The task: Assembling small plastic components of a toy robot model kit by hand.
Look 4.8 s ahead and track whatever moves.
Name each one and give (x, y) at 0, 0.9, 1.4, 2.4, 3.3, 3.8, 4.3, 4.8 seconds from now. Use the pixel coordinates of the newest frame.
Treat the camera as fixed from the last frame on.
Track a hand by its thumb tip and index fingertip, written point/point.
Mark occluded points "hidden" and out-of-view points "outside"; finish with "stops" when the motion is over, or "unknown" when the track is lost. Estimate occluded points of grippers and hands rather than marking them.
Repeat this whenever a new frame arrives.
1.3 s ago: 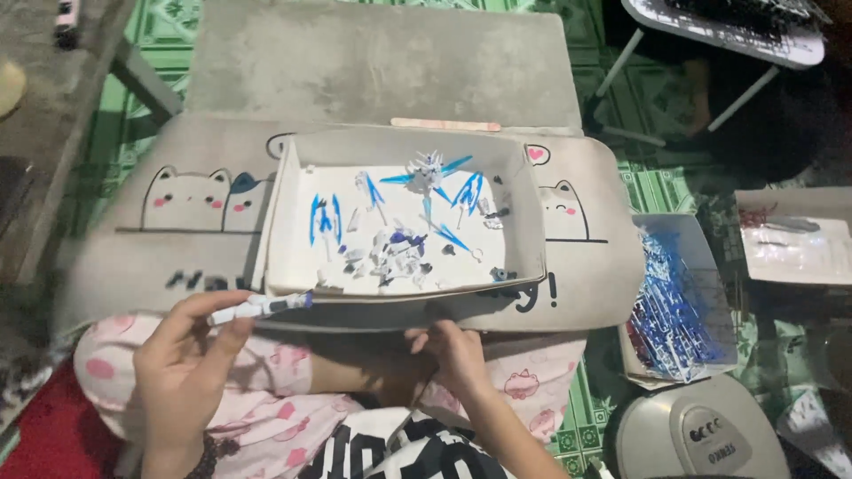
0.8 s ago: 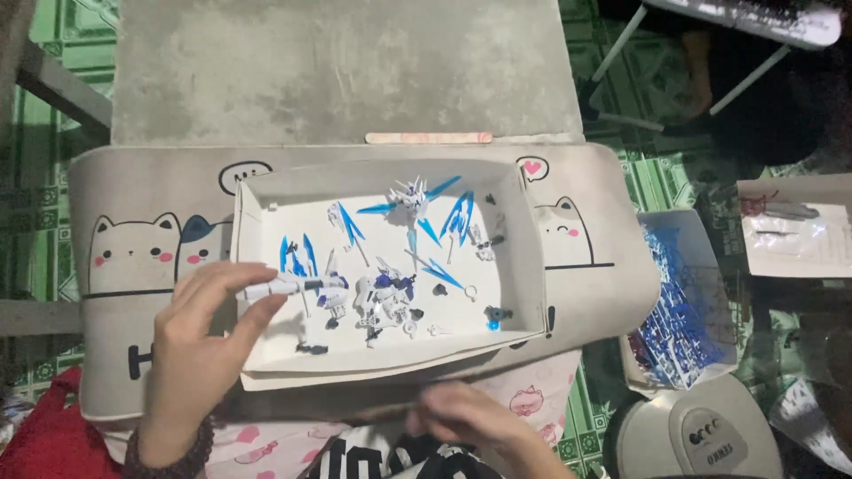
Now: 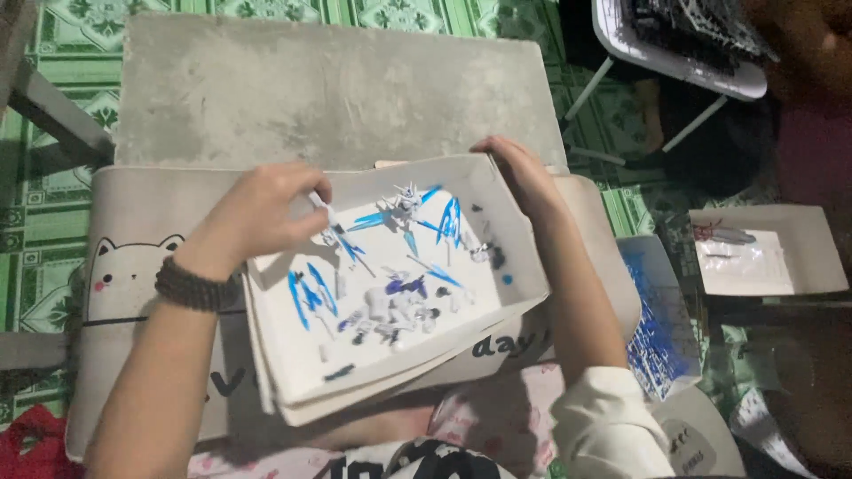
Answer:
white and purple robot leg: (326, 217) (263, 166) (288, 173) (284, 173) (260, 189) (241, 186) (246, 176) (243, 176)
white cardboard box of model parts: (395, 283) (391, 253) stops
left hand: (332, 208)/(322, 206) (248, 152)/(256, 119) (294, 164)/(293, 145) (277, 152)/(295, 134) (260, 165)/(287, 150) (227, 170)/(250, 166) (229, 158)/(255, 153) (226, 167)/(245, 154)
right hand: (490, 147)/(481, 151) (458, 124)/(441, 120) (463, 117)/(439, 116) (471, 114)/(436, 116) (452, 130)/(435, 123) (454, 127)/(438, 119) (465, 129)/(449, 121) (446, 132)/(436, 123)

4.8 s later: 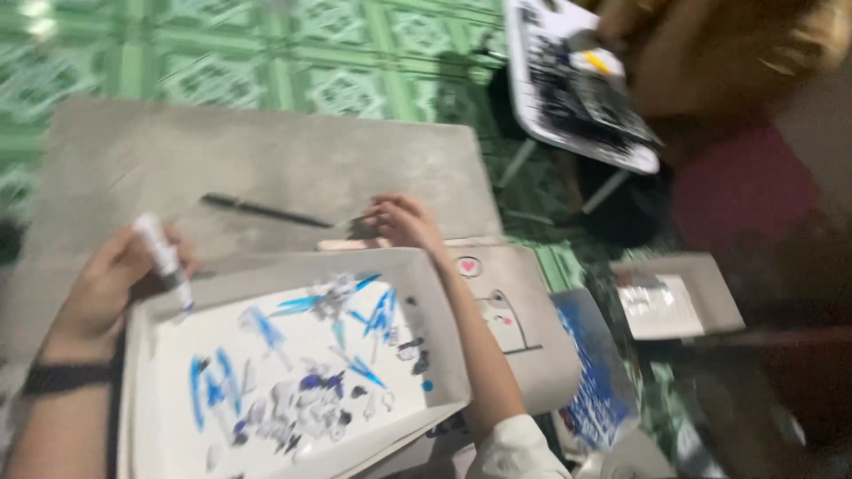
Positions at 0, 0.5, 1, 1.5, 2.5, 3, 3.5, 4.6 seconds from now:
white and purple robot leg: (165, 261) (188, 240) (207, 251) (211, 258) (222, 260) (225, 265) (222, 265) (218, 263)
left hand: (144, 254)/(169, 237) (172, 237)/(189, 207) (194, 249)/(214, 214) (195, 256)/(220, 212) (213, 270)/(232, 212) (215, 270)/(238, 220) stops

